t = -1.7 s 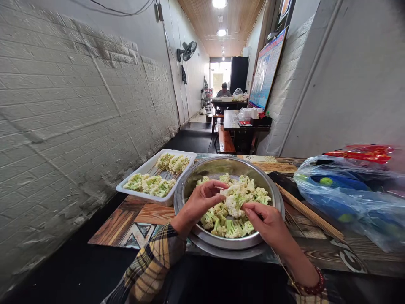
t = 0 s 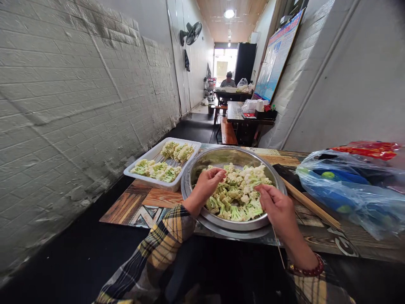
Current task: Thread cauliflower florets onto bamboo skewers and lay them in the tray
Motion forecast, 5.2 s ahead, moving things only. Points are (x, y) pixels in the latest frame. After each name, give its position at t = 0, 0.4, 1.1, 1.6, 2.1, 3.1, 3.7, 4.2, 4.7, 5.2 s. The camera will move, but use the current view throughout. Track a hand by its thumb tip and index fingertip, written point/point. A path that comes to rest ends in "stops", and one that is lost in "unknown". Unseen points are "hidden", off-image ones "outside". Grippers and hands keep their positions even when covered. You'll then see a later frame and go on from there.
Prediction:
bamboo skewer loaded with cauliflower: (252, 179) (257, 176) (263, 178) (251, 191) (243, 193) (236, 193) stops
small cauliflower floret: (223, 177) (221, 173) (223, 177) (233, 172) (234, 175) (228, 177) (227, 176) (227, 178) (226, 182) (226, 185)
left hand: (227, 173)/(229, 176) (221, 174)/(225, 175) (226, 178)/(222, 181) (235, 167)/(227, 169) (236, 172)/(229, 169) (228, 174)/(225, 173) (227, 174)/(223, 173) (226, 175)/(222, 174) (227, 177)/(224, 180) (226, 181)/(225, 185)
right hand: (260, 191)/(253, 191) (265, 189)/(257, 189) (272, 191)/(261, 192) (265, 198)/(260, 209) (256, 201)/(249, 207) (249, 202)/(247, 211) (248, 202)/(244, 210) stops

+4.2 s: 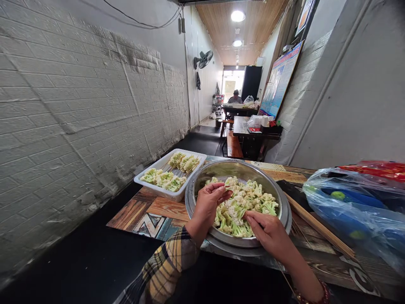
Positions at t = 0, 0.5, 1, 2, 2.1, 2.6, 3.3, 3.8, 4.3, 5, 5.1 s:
small cauliflower floret: (229, 190) (228, 194) (228, 197) (229, 198) (230, 199) (227, 195) (226, 195) (233, 194) (237, 194) (230, 197) (230, 197)
left hand: (228, 187)/(224, 186) (229, 189)/(226, 192) (228, 193)/(227, 197) (230, 199)/(229, 203) (231, 199)/(230, 204) (224, 189)/(231, 194) (228, 187)/(226, 197) (236, 188)/(230, 200) (239, 192)/(234, 202) (226, 187)/(231, 194) (230, 191)/(230, 201)
right hand: (248, 218)/(243, 222) (249, 218)/(243, 223) (250, 218)/(244, 224) (248, 218)/(245, 223) (249, 218)/(245, 223) (248, 215)/(250, 228) (244, 218)/(238, 220) (249, 217)/(243, 223) (250, 217)/(247, 225) (248, 216)/(245, 226) (245, 218)/(242, 226)

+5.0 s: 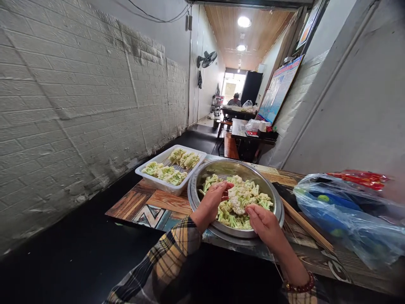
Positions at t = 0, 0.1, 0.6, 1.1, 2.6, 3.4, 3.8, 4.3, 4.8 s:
bamboo skewer loaded with cauliflower: (239, 198) (237, 200) (248, 182) (236, 192) (242, 175) (178, 143) (163, 163) (162, 170) (166, 170)
left hand: (229, 182)/(233, 188) (233, 185)/(232, 195) (220, 176)/(227, 179) (225, 177)/(230, 180) (196, 183)/(198, 176) (156, 191)/(158, 181) (155, 192)/(158, 181) (153, 186)/(142, 171) (164, 182)/(161, 169)
right hand: (247, 209)/(244, 218) (245, 210)/(241, 217) (256, 204)/(247, 202) (249, 211)/(240, 207) (252, 198)/(250, 195) (190, 145)/(189, 148) (174, 157)/(174, 162) (169, 165)/(170, 169) (172, 167)/(172, 169)

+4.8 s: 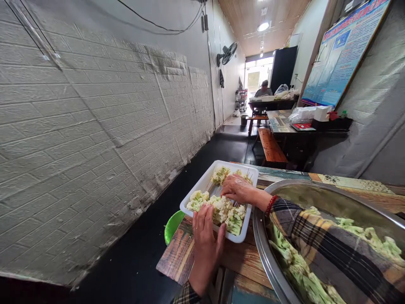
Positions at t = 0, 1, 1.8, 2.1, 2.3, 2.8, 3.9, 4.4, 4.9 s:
left hand: (219, 224)/(213, 207) (225, 223)/(222, 202) (225, 224)/(216, 202) (284, 257)/(266, 218) (347, 274)/(321, 229) outside outside outside (395, 290)/outside
right hand: (224, 196)/(223, 199) (228, 193)/(219, 192) (300, 194)/(281, 178) outside outside outside outside unknown

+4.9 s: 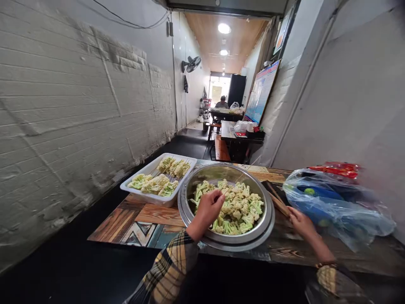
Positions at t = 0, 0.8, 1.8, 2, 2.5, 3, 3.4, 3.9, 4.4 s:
small bunch of bamboo skewers: (286, 211) (292, 226) stops
single bamboo skewer: hidden (248, 216) (263, 231) (263, 233) (257, 243) (255, 243) (256, 242) stops
long-stemmed cauliflower floret: hidden hidden hidden (210, 174) (226, 192) (225, 195) stops
left hand: (223, 196)/(220, 205) (231, 208)/(232, 215) unknown
right hand: (293, 210)/(285, 208) (237, 211)/(228, 208) (241, 197)/(235, 199) (243, 196)/(236, 198) (236, 206)/(228, 198) (238, 211)/(229, 200) (238, 211)/(229, 199) stops

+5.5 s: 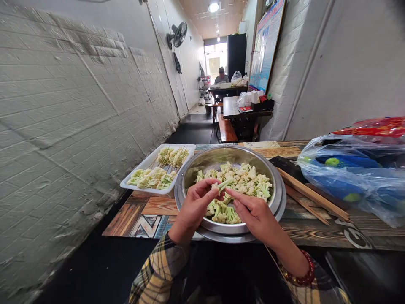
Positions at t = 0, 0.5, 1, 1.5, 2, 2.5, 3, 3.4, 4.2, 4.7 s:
single bamboo skewer: (259, 237) (260, 238) (253, 240) (253, 243) (252, 243) (249, 243) (248, 249) (252, 247) (275, 225) (275, 224)
long-stemmed cauliflower floret: (221, 186) (222, 187) (220, 188) (219, 194) (219, 195) (219, 192) (216, 196) (224, 196) (248, 179) (251, 178)
left hand: (219, 190)/(221, 183) (221, 191)/(223, 182) (218, 190)/(217, 186) (218, 193)/(215, 193) (220, 195)/(216, 195) (218, 192)/(216, 192) (214, 190)/(213, 192) (222, 194)/(218, 198) (232, 189)/(233, 188) (229, 185)/(228, 187)
right hand: (235, 203)/(223, 188) (236, 201)/(225, 190) (229, 205)/(223, 204) (229, 209)/(225, 212) (230, 207)/(226, 210) (223, 199)/(221, 204) (224, 207)/(220, 206) (226, 202)/(223, 209) (257, 183)/(252, 188) (259, 183)/(253, 188)

